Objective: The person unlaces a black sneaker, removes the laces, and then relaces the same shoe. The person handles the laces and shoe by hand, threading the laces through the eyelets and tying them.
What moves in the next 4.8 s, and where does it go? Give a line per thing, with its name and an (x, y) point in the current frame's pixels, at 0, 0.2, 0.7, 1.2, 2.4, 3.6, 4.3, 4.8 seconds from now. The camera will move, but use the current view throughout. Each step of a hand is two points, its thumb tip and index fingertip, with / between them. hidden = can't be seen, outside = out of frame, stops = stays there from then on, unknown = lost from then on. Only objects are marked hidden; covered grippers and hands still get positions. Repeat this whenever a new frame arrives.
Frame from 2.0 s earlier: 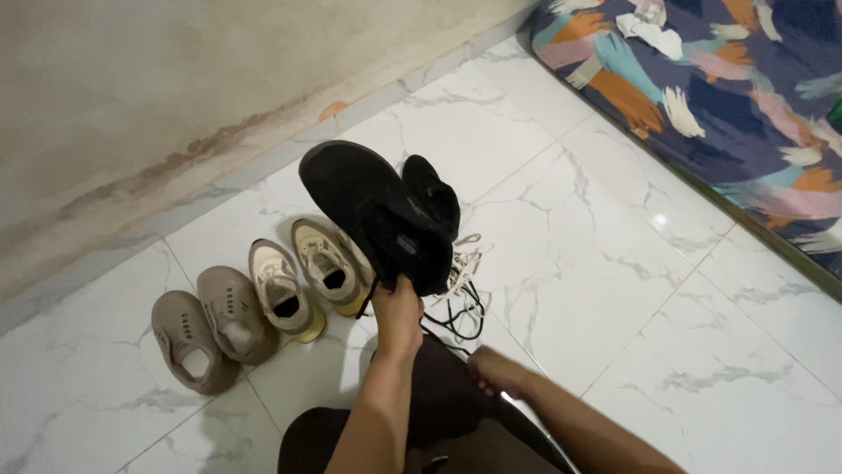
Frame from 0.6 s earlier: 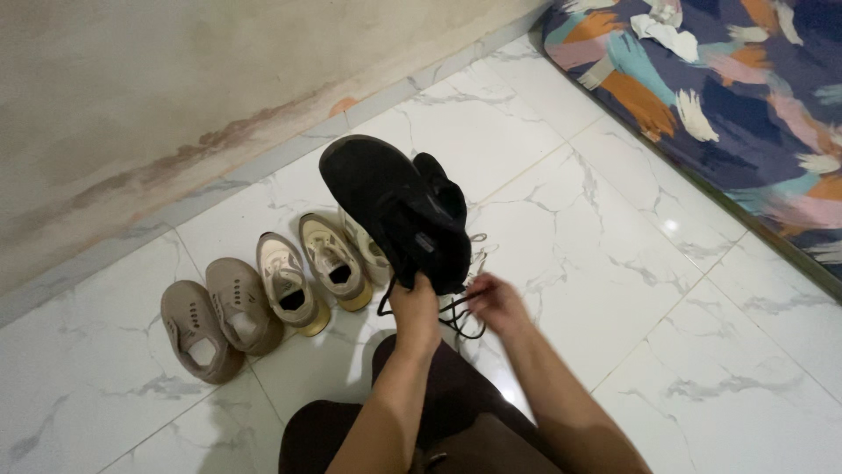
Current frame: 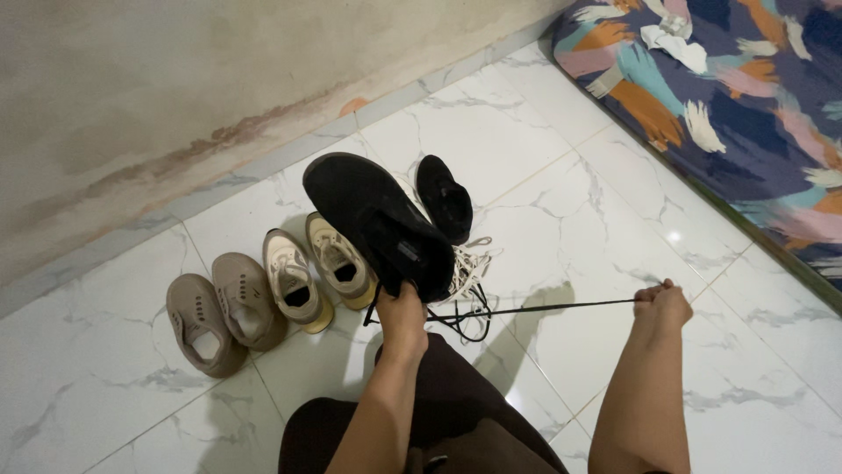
black sneaker: (379, 224) (381, 224) (396, 218) (388, 217) (400, 226) (428, 227) (421, 231) (428, 225)
black shoelace: (526, 309) (527, 306) (451, 307) (403, 258) (412, 266) (450, 236) (599, 174) (571, 234)
left hand: (410, 279)/(412, 271) (409, 279)/(411, 272) (420, 273)/(422, 263) (419, 267)/(425, 261) (418, 269)/(432, 252) (433, 275)/(429, 262) (412, 283)/(411, 267) (418, 279)/(405, 249)
right hand: (679, 285)/(669, 279) (682, 265)/(673, 265) (481, 256)/(473, 250) (421, 238)/(414, 242) (438, 232)/(446, 239) (476, 218)/(474, 214) outside (719, 97)/(726, 76)

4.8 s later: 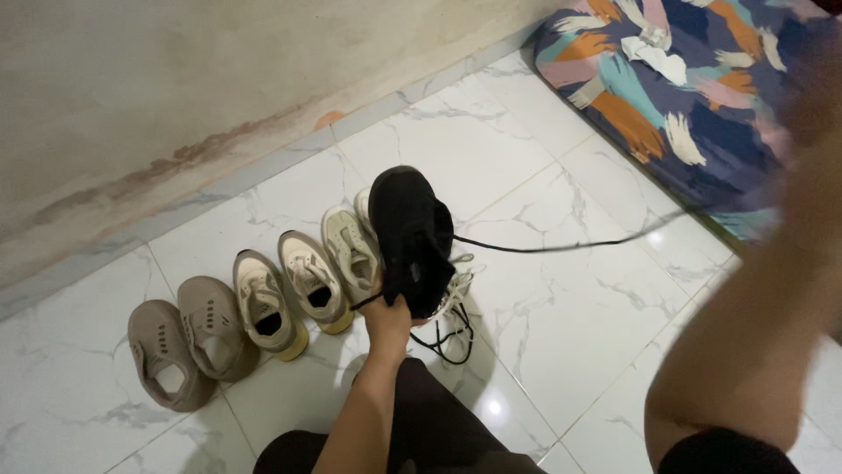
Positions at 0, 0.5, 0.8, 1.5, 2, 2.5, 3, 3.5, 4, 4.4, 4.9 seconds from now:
black sneaker: (410, 240) (430, 232) (428, 233) (426, 217) (427, 216) (427, 216) (413, 205) (417, 204) (402, 205) (386, 204) (414, 203)
black shoelace: (553, 249) (412, 260) (413, 263) (411, 251) (412, 243) (410, 247) (426, 209) (432, 201) (434, 202) (570, 337) (595, 325)
left hand: (402, 295)/(388, 264) (417, 288)/(399, 246) (420, 286)/(398, 244) (420, 278)/(404, 241) (419, 274)/(403, 237) (417, 273)/(406, 241) (418, 267)/(421, 250) (422, 270)/(422, 247) (407, 270)/(406, 251) (390, 257)/(393, 240) (405, 264)/(409, 247)
right hand: (689, 116)/(695, 96) (425, 228)/(414, 221) (433, 242)/(424, 234) (415, 229)/(410, 224) (413, 221)/(414, 215) (420, 228)/(415, 219) (440, 223)/(437, 211) (415, 230)/(419, 219) (460, 293)/(461, 290) (687, 389)/(688, 388) (663, 325)/(668, 325)

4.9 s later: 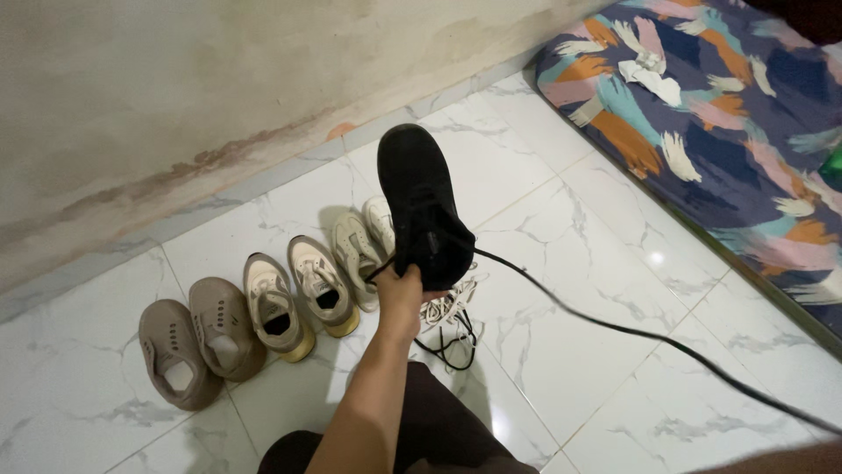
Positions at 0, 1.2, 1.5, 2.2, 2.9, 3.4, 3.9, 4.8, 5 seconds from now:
black sneaker: (424, 207) (422, 193) (422, 192) (423, 189) (430, 201) (417, 203) (431, 202) (437, 184) (433, 180)
black shoelace: (599, 323) (434, 234) (436, 226) (447, 230) (445, 214) (568, 205) (549, 254) (400, 261) (397, 261)
left hand: (414, 265)/(418, 250) (430, 256)/(433, 245) (431, 251)/(435, 242) (430, 250)/(429, 237) (428, 258)/(404, 222) (413, 252)/(394, 226) (418, 259)/(402, 220) (427, 259)/(406, 224) (420, 260)/(398, 218)
right hand: (665, 322)/(669, 322) (451, 226)/(443, 227) (455, 215)/(446, 216) (470, 225)/(460, 218) (478, 208)/(472, 209) (767, 198)/(772, 196) (699, 177)/(707, 152) (431, 233)/(427, 224) (439, 226)/(433, 220)

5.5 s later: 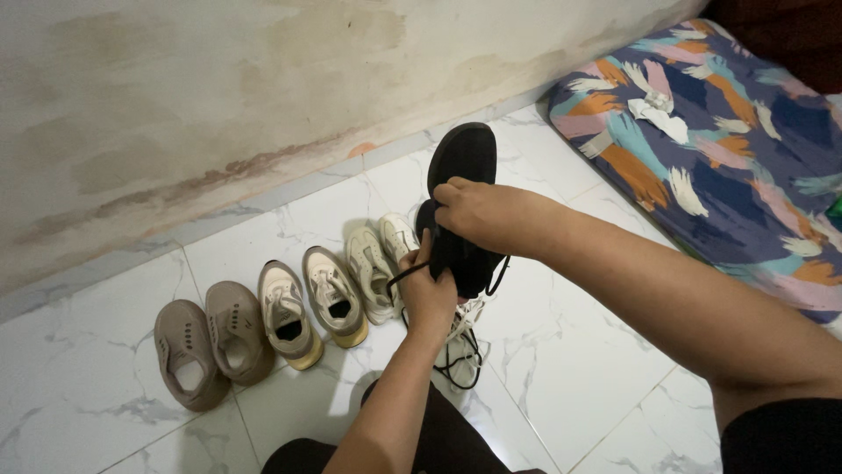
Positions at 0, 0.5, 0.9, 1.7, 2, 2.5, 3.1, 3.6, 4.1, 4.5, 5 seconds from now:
black sneaker: (462, 198) (467, 196) (454, 193) (455, 190) (462, 195) (416, 199) (446, 194) (452, 188) stops
black shoelace: (424, 265) (429, 261) (475, 204) (469, 209) (477, 217) (481, 295) (524, 306) (460, 219) (463, 244) (463, 224) (465, 210)
left hand: (443, 268)/(426, 229) (451, 263)/(438, 226) (445, 252)/(445, 232) (447, 251)/(431, 223) (452, 255)/(437, 220) (418, 258)/(417, 240) (446, 253)/(450, 239) (449, 251)/(458, 243) (447, 248)/(453, 239) stops
right hand: (469, 228)/(463, 224) (463, 237)/(455, 230) (469, 252)/(470, 239) (462, 256)/(465, 232) (456, 239)/(460, 228) (512, 334)/(513, 334) (615, 315)/(616, 313) (477, 262)/(488, 257) (476, 262)/(461, 254) (476, 245)/(463, 233) (488, 232)/(477, 229)

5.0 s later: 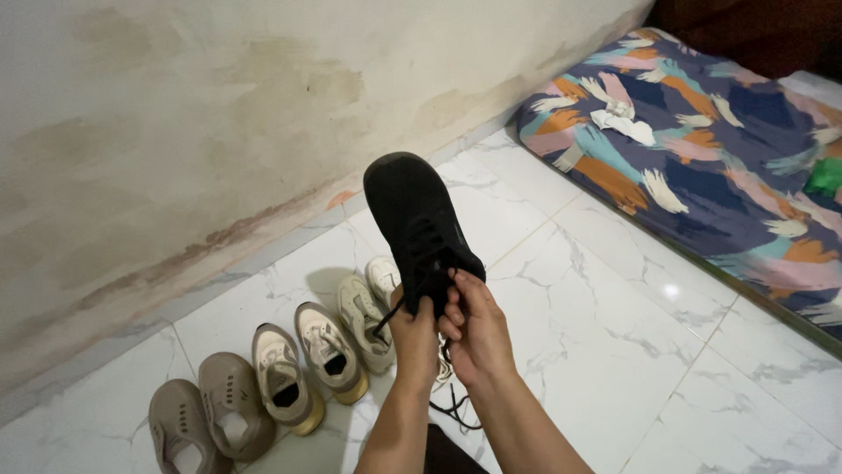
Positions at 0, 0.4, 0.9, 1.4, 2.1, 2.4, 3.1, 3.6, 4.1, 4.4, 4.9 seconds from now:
black sneaker: (420, 230) (415, 233) (415, 231) (414, 229) (408, 231) (409, 234) (409, 231) (408, 244) (402, 248) (399, 248) (397, 242)
black shoelace: (437, 258) (432, 259) (442, 264) (470, 318) (428, 252) (427, 253) (428, 250) (426, 261) (419, 264) stops
right hand: (462, 276)/(451, 275) (454, 268)/(448, 267) (464, 262)/(446, 256) (472, 273)/(472, 269) (450, 264)/(451, 266) (450, 262)/(453, 265) (454, 260)/(457, 262) (455, 267)/(454, 272) (446, 269)/(450, 277) (447, 270)/(448, 277) (443, 268)/(443, 270)

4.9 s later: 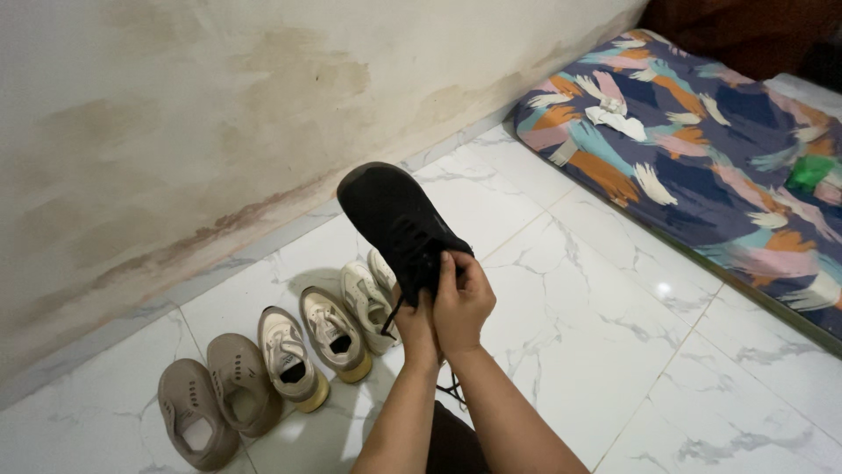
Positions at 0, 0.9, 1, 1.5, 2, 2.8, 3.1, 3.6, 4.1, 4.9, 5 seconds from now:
black sneaker: (400, 230) (394, 238) (392, 236) (394, 234) (395, 231) (417, 221) (428, 223) (433, 212) (420, 215) (411, 216) (408, 218)
black shoelace: (418, 246) (411, 254) (409, 252) (403, 248) (402, 248) (429, 235) (442, 236) (448, 224) (431, 232) (421, 238) (418, 241)
left hand: (424, 286)/(421, 270) (415, 294)/(402, 273) (413, 292)/(401, 273) (397, 291)/(386, 266) (399, 291)/(394, 274) (430, 287)/(440, 292) (449, 276)/(456, 281) (447, 278)/(451, 270) (438, 276)/(441, 271) (436, 268)/(447, 275) (437, 268)/(445, 273)
right hand: (445, 256)/(446, 258) (440, 260)/(436, 263) (437, 261)/(432, 262) (429, 261)/(426, 263) (427, 266)/(422, 262) (455, 255)/(443, 253) (469, 244)/(457, 241) (479, 238)/(464, 239) (462, 245)/(453, 240) (451, 245)/(441, 242) (448, 246)/(437, 242)

